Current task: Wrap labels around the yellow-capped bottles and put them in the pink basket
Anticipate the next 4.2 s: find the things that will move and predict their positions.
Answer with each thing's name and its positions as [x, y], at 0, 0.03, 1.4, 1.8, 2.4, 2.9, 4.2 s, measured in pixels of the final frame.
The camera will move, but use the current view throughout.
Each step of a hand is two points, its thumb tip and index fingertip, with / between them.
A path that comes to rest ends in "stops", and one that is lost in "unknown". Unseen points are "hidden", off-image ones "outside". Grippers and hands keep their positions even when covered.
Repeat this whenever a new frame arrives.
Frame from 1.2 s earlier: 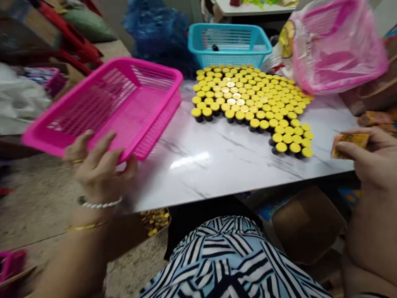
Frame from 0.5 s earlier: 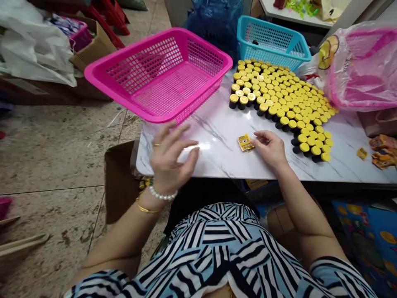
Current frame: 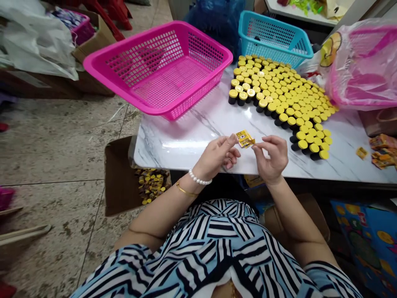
yellow sleeve label: hidden hidden [246, 158] [243, 157] [242, 155] [243, 157] [256, 155]
yellow-capped black bottle: hidden hidden hidden hidden hidden [314, 153] [260, 156]
left hand: [241, 137]/[239, 144] [242, 138]/[242, 148] [243, 160]/[239, 157] [239, 157]/[236, 159] [239, 160]/[236, 159] [245, 156]/[241, 158] [247, 155]/[244, 141]
right hand: [254, 148]/[254, 145] [252, 152]/[252, 149] [244, 162]/[241, 164] [242, 162]/[241, 161] [242, 161]/[241, 164] [297, 142]/[305, 146] [263, 163]/[269, 152]

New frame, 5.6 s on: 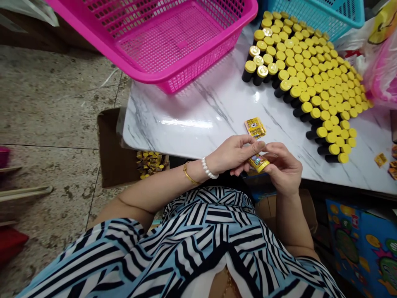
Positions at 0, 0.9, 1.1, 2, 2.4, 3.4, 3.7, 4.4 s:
yellow sleeve label: [257, 161] [262, 154] [263, 157] [256, 164] [257, 157] [253, 152] [249, 133] hidden
yellow-capped black bottle: [259, 162] [265, 155] [265, 159] [257, 165] [258, 157] [253, 153] [249, 134] hidden
right hand: [266, 166]/[268, 154] [272, 166]/[266, 155] [282, 165]/[268, 152] [259, 169]/[263, 164] [256, 167]/[268, 154] [260, 156]/[263, 152] [255, 146]/[259, 141] [253, 132]/[259, 125]

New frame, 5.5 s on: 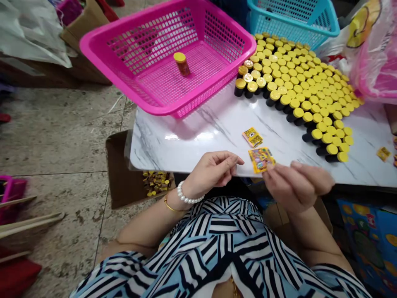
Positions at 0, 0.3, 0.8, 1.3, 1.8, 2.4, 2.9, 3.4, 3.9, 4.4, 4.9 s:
stack of yellow labels: [252, 137] [252, 137] [252, 137] [252, 137] [253, 130] [252, 125] stops
small bunch of yellow labels: [261, 159] [251, 164] [245, 155] [239, 155] [240, 155] stops
yellow sleeve label: hidden hidden hidden hidden hidden [257, 166] [269, 169] [262, 168] [257, 170] [254, 168] [252, 166]
left hand: [242, 155]/[242, 163] [238, 152]/[240, 170] [248, 154]/[240, 161] [230, 160]/[231, 155] [239, 156]/[238, 155] [255, 170]/[252, 160] [262, 177]/[259, 173] [257, 173]/[251, 166] [252, 168]/[240, 162] [253, 174]/[245, 166] [253, 166]/[250, 169]
right hand: [265, 166]/[269, 164] [256, 177]/[254, 177] [254, 166]/[258, 158] [248, 150]/[247, 146] [251, 142]/[260, 120] [258, 168]/[256, 167] [271, 168]/[266, 176] [268, 168]/[263, 176] [262, 170]/[259, 177] [257, 172]/[253, 172] unknown

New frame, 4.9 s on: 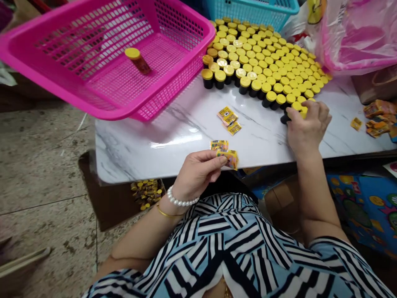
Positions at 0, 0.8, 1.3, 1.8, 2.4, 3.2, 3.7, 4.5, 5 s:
yellow sleeve label: [228, 158] [233, 150] [238, 151] [236, 157] [241, 163] [244, 166] [240, 158] [121, 65] [121, 65]
yellow-capped black bottle: hidden [248, 152] [247, 153] [239, 159] [242, 164] [245, 167] [242, 159] [123, 68] [123, 68]
yellow-capped black bottle: hidden hidden hidden hidden hidden hidden hidden [300, 128] [291, 133]
left hand: [228, 158]/[227, 161] [232, 146]/[231, 152] [229, 151]/[226, 145] [241, 172]/[240, 153] [237, 163]/[236, 152] [237, 160]/[234, 166] [236, 160]/[236, 166] [220, 148]/[216, 147] [215, 143]/[214, 143]

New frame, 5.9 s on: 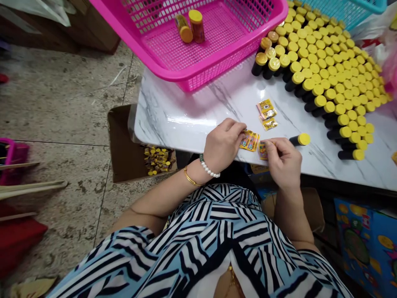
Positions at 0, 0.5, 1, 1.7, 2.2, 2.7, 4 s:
yellow-capped black bottle: [300, 140] [300, 140] [300, 140] [280, 151] [274, 151] [258, 156] hidden
yellow sleeve label: [264, 151] [269, 157] [258, 154] [257, 145] [265, 148] [253, 155] hidden
left hand: [241, 134]/[244, 128] [269, 161]/[267, 159] [262, 155]/[259, 153] [266, 142]/[258, 144] [262, 141]/[259, 139] [269, 162]/[266, 152] unknown
right hand: [268, 142]/[262, 145] [283, 149]/[271, 165] [277, 153]/[278, 134] [284, 155]/[284, 142] [270, 161]/[284, 147] [265, 167]/[272, 154] [301, 77]/[302, 68]

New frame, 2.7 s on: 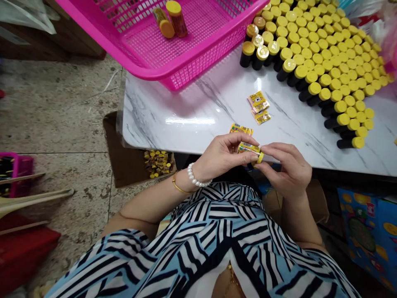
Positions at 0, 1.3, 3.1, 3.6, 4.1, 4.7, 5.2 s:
yellow-capped black bottle: [251, 152] hidden [165, 38] stops
yellow sleeve label: [248, 151] hidden [163, 36] stops
bunch of yellow-capped bottles: [351, 121] [351, 121] [357, 122] [325, 133] [330, 122] [331, 106] [331, 106]
right hand: [259, 163]/[263, 149] [290, 64]/[290, 54] [378, 102]/[354, 108] [336, 122]/[331, 120] [334, 128]/[338, 124] [299, 142]/[305, 151] [255, 131]/[256, 130]

